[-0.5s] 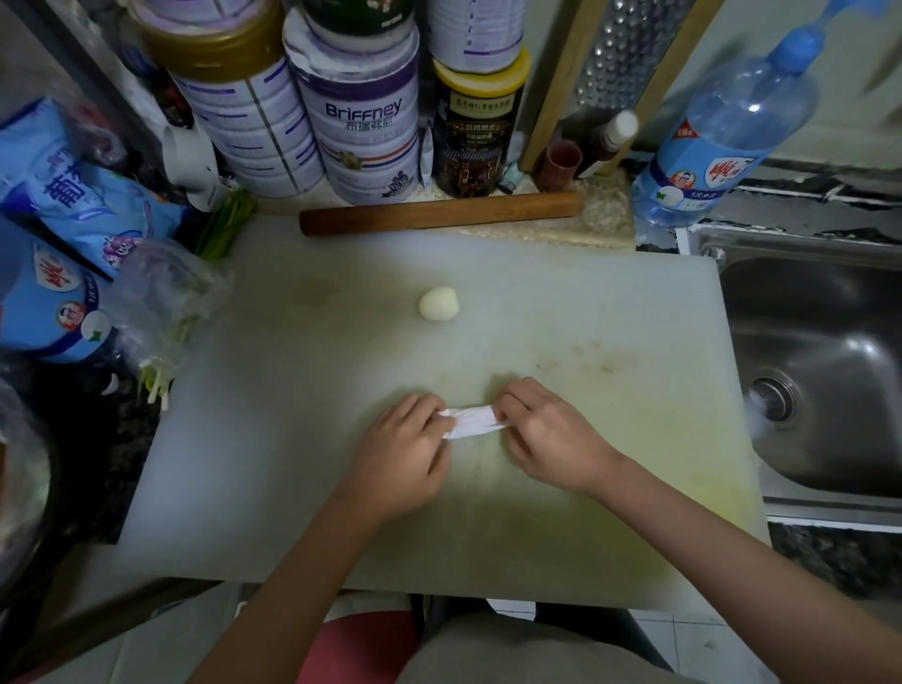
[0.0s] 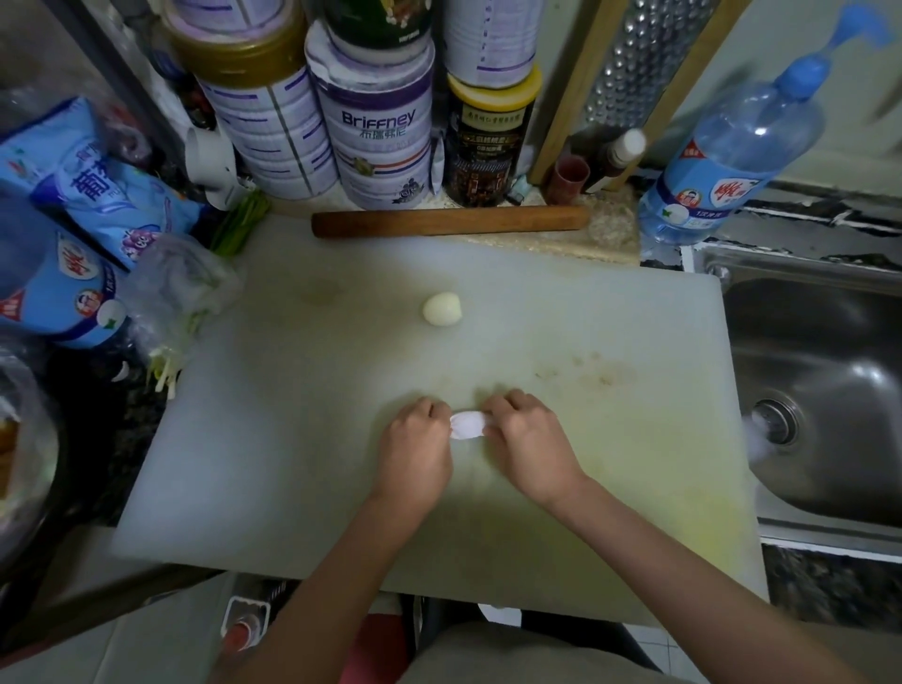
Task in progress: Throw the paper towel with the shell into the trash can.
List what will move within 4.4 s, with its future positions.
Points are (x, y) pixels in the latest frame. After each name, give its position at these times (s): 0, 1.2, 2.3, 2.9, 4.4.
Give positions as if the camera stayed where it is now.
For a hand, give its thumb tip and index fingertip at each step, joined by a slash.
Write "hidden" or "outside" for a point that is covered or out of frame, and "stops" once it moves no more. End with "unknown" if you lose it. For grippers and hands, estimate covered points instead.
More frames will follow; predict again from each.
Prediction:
white paper towel wrapped around eggshell: (468, 424) (462, 386) outside (5, 454) (5, 454)
peeled boiled egg: (443, 309) (443, 309) (443, 309) (443, 309) (463, 348)
left hand: (440, 423)/(444, 413) (473, 409)/(478, 403) outside (24, 419)/(24, 396) (456, 362)/(445, 329)
right hand: (496, 424)/(490, 411) (499, 401)/(476, 362) outside (73, 394)/(45, 376) (482, 363)/(465, 327)

